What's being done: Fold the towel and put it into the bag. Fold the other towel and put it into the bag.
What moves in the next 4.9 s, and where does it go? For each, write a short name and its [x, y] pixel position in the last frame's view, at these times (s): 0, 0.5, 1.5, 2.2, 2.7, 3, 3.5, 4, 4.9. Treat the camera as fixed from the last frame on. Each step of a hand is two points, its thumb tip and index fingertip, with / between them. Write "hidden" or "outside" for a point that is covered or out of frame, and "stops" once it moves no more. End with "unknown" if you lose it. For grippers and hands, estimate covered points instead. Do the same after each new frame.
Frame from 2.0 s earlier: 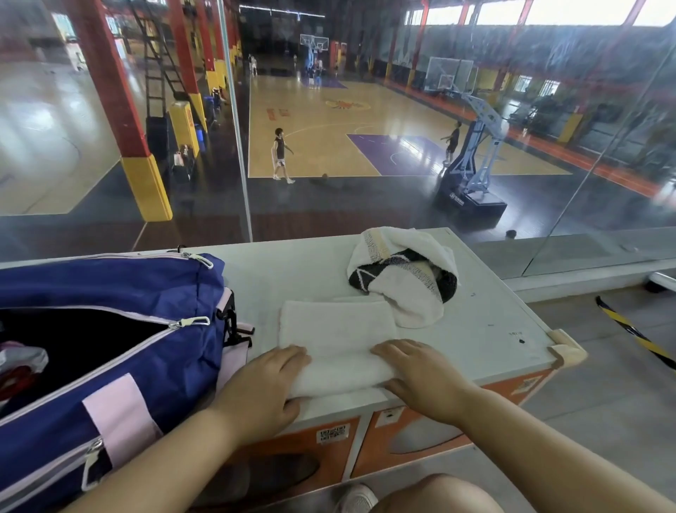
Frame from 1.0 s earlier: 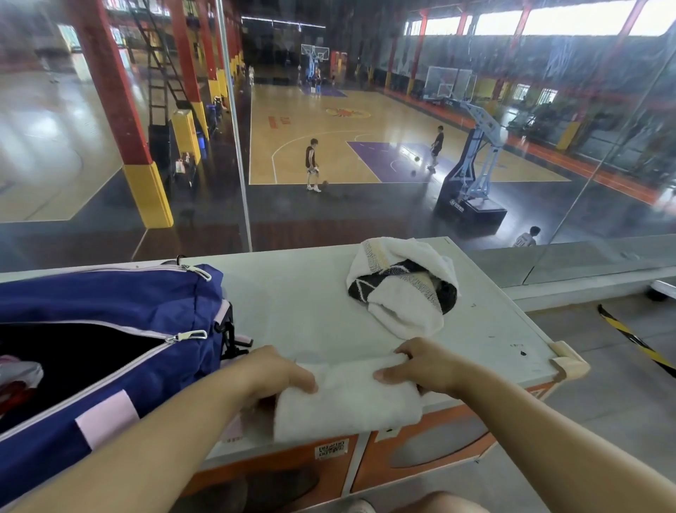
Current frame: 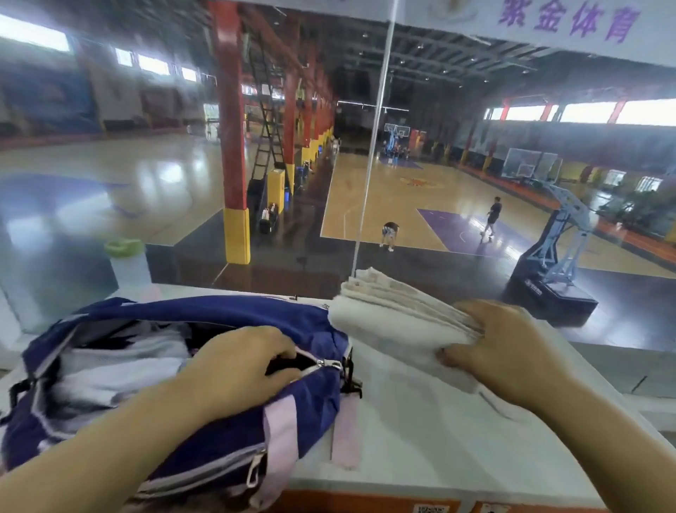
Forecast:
plain white towel: [407, 323] [180, 323] [65, 363] [125, 375] [112, 371] [112, 371] hidden hidden hidden
white towel with black lettered stripe: [493, 357] [493, 357] [493, 357] [493, 357] [493, 357] [493, 357] [493, 357] [491, 370] [464, 405]
blue duffel bag with pink straps: [185, 391] [211, 397] [205, 391] [204, 388] [285, 365] stops
left hand: [307, 362]/[301, 351] [63, 358]/[72, 352] [42, 373]/[97, 304] [66, 349]/[98, 288] [127, 362]/[146, 333] [274, 373]/[277, 361] [455, 384]/[451, 375] [495, 368]/[473, 347] [422, 342]/[440, 345]
right hand: [439, 348]/[444, 331] [238, 347]/[243, 322] [119, 382]/[136, 339] [107, 412]/[85, 363] [171, 397]/[161, 370] [355, 396]/[349, 366] [537, 386]/[548, 378] [540, 369]/[544, 368] [558, 414]/[583, 428]

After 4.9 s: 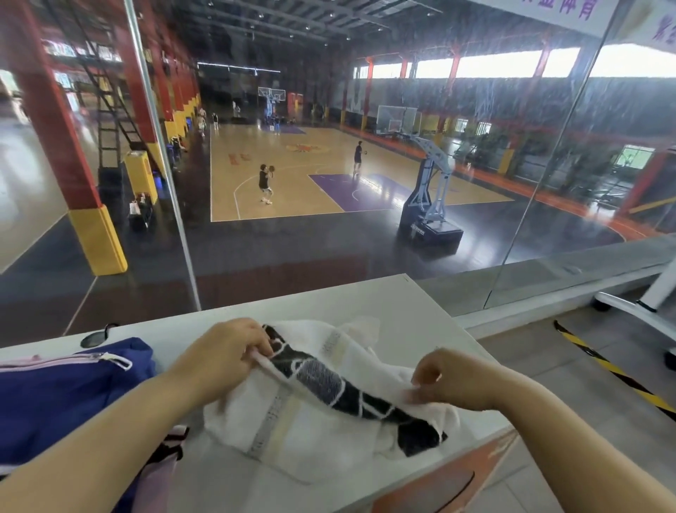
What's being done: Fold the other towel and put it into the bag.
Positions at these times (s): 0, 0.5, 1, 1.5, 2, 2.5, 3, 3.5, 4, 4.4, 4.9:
white towel with black lettered stripe: [330, 397] [323, 405] [349, 410] [352, 421] [351, 439] [334, 441] [321, 356] [314, 430] [318, 407] [323, 405] [321, 393]
left hand: [253, 357]/[274, 354] [261, 436]/[236, 417] [234, 387]/[228, 378] [276, 433]/[252, 407] [266, 434]/[254, 399] [223, 369]/[220, 318] [72, 170]/[65, 132] [61, 234]/[100, 207] [71, 241]/[100, 219] outside [174, 252]/[168, 233]
right hand: [400, 395]/[426, 398] [329, 379]/[343, 374] [387, 389]/[395, 372] [359, 383]/[372, 373] [372, 383]/[375, 370] [421, 320]/[436, 309] [588, 188]/[617, 145] [572, 165]/[560, 146] [524, 238]/[533, 193] [634, 205]/outside [446, 276]/[452, 260]

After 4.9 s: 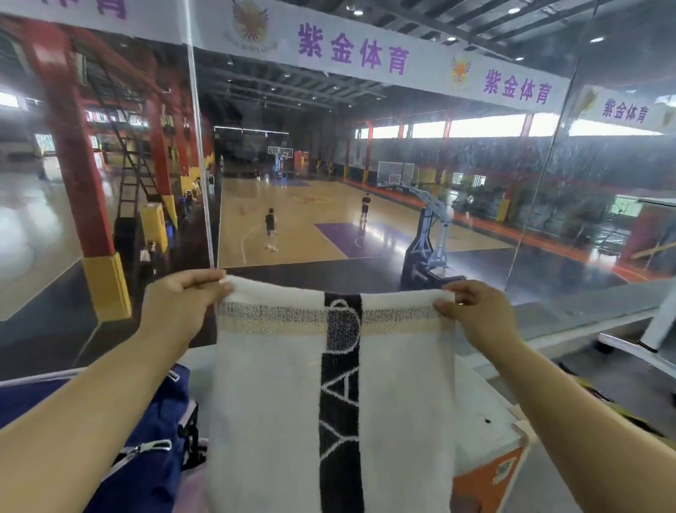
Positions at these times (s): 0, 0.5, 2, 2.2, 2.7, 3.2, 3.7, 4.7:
white towel with black lettered stripe: [338, 397] [339, 405] [341, 425] [338, 427] [336, 428] [337, 426] [346, 405] [376, 409]
left hand: [230, 281]/[227, 267] [267, 321]/[260, 310] [250, 512]/[270, 488] [231, 506]/[253, 498] outside/[254, 504] outside [270, 446]/[260, 447] [222, 271]/[231, 262]
right hand: [436, 303]/[441, 290] [400, 321]/[403, 308] [453, 482]/[439, 464] [456, 493]/[439, 489] outside/[426, 481] outside/[434, 498] [470, 415]/[448, 412] [566, 286]/[529, 267]

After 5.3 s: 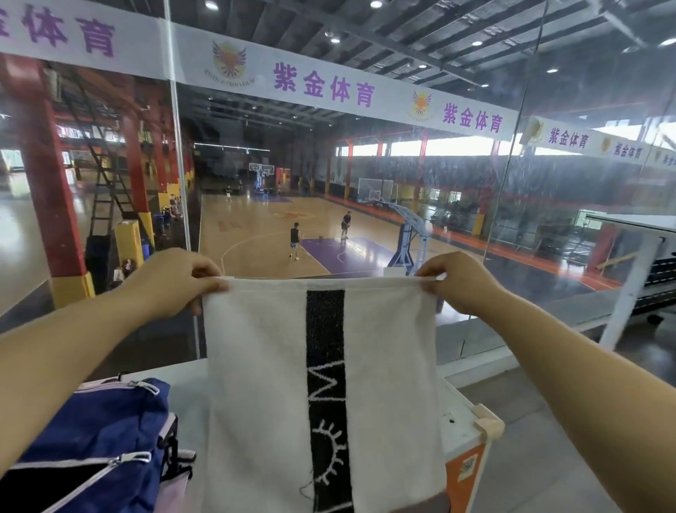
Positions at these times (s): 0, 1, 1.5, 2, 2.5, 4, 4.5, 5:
white towel with black lettered stripe: [325, 393] [321, 440] [321, 413] [320, 413] [315, 410] [319, 428] [341, 412] [340, 414]
left hand: [231, 280]/[228, 282] [231, 461]/[234, 463] [244, 371]/[243, 374] [250, 373]/[250, 374] [269, 402]/[272, 384] [268, 443]/[284, 443] [314, 392]/[309, 403] [319, 413]/[314, 399]
right hand: [426, 280]/[414, 281] [432, 433]/[427, 431] [388, 359]/[388, 356] [379, 363]/[380, 361] [320, 410]/[322, 416] [359, 415]/[347, 419] [376, 385]/[369, 403] [356, 412]/[368, 396]

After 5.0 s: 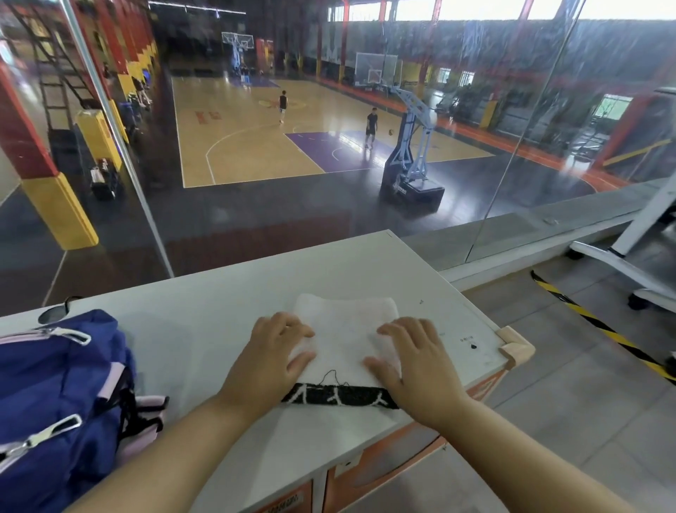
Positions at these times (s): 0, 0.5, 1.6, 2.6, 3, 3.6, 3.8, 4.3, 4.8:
white towel with black lettered stripe: [343, 351] [338, 372] [335, 390] outside outside outside outside outside outside
blue duffel bag with pink straps: [58, 418] [58, 418] [58, 418] outside outside outside outside outside outside
left hand: [316, 350]/[310, 332] [304, 395]/[310, 361] [305, 418]/[294, 368] outside outside outside outside outside outside
right hand: [365, 352]/[378, 328] [366, 399]/[367, 353] [372, 419]/[375, 367] [11, 498]/[38, 418] outside outside outside outside outside

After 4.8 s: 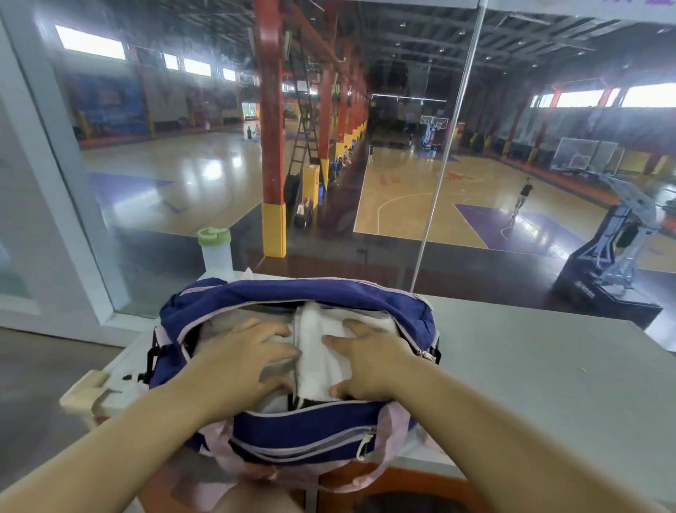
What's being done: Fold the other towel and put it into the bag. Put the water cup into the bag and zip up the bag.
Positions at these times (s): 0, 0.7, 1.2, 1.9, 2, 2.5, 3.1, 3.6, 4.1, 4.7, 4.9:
blue duffel bag with pink straps: [296, 376] [296, 376] [296, 376] [296, 376] [296, 376] [296, 376] [296, 363] [297, 357] [290, 345] [294, 351] [299, 355]
clear water cup with green lid: [217, 252] [217, 252] [217, 252] [217, 252] [210, 254] [248, 241] [290, 257] [274, 244] [249, 265] [256, 283] [256, 283]
left hand: [299, 379]/[302, 355] [274, 377]/[280, 345] [185, 275]/[173, 271] [170, 259]/[163, 256] [169, 260]/[163, 255] [221, 266]/[212, 267] [242, 312]/[239, 313] [225, 289]/[239, 272] [229, 297]/[251, 240] [247, 283]/[247, 265] [292, 288]/[288, 273]
right hand: [328, 391]/[322, 331] [338, 369]/[326, 338] [246, 263]/[250, 256] [198, 255]/[200, 221] [202, 250]/[200, 226] [244, 246]/[243, 214] [287, 273]/[303, 234] [282, 260]/[305, 218] [255, 291]/[251, 263] [286, 275]/[279, 275] [335, 282]/[332, 281]

